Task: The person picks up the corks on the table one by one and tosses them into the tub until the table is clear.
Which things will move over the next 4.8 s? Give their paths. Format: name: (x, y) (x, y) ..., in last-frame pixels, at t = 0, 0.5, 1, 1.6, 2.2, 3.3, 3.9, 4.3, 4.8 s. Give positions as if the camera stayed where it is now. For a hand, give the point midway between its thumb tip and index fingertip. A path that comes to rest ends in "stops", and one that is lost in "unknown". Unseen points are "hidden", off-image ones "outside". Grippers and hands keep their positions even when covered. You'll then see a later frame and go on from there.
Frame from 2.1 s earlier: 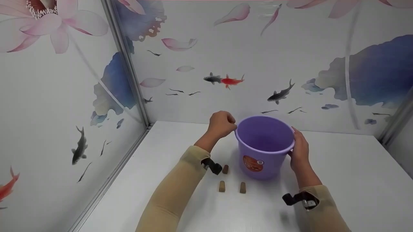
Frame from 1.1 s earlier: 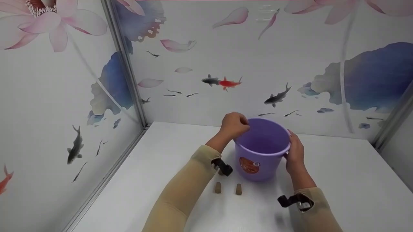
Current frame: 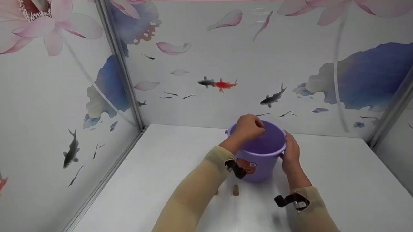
small brown cork: (259, 123) (257, 144) hidden hidden hidden hidden hidden hidden hidden
left hand: (264, 130) (265, 130) (267, 129) (255, 135) (240, 142) (227, 160) (226, 172) (225, 177) (224, 180)

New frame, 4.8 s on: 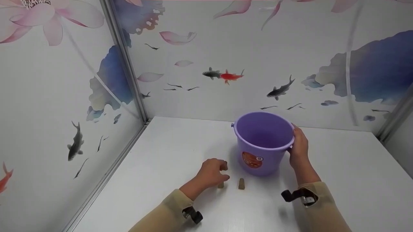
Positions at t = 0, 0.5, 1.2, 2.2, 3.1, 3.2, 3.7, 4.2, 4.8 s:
small brown cork: (221, 185) (221, 185) hidden (223, 178) (224, 179) (224, 178) (225, 175) (228, 166) (227, 154)
left hand: (230, 173) (229, 175) (230, 181) (229, 183) (230, 183) (231, 183) (231, 179) (233, 170) (233, 157)

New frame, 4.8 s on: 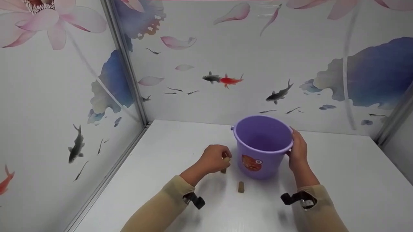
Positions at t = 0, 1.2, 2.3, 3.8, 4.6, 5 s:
small brown cork: (226, 157) (227, 137) (235, 125) (249, 115) (259, 117) (261, 119)
left hand: (232, 160) (234, 140) (242, 128) (256, 119) (266, 123) (267, 125)

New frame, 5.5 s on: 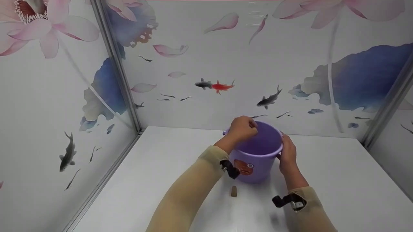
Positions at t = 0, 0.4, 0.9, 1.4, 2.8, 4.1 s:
left hand: (258, 130) (259, 131) (259, 134) (266, 142) (254, 171) (247, 181)

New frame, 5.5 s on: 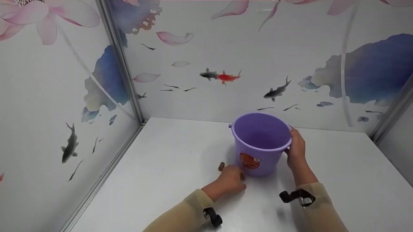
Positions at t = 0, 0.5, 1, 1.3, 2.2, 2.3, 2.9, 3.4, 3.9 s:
small brown cork: hidden hidden hidden hidden (244, 167) (243, 166) (244, 161) (247, 155) (246, 149)
left hand: (246, 184) (243, 185) (243, 184) (246, 183) (249, 172) (248, 171) (249, 164) (253, 158) (251, 152)

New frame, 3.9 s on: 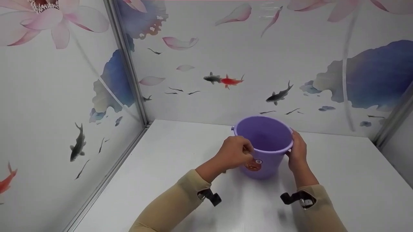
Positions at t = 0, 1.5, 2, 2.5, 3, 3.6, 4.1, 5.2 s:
left hand: (252, 154) (261, 138) (262, 135) (266, 131) (271, 128) (272, 127) (272, 129) (271, 138)

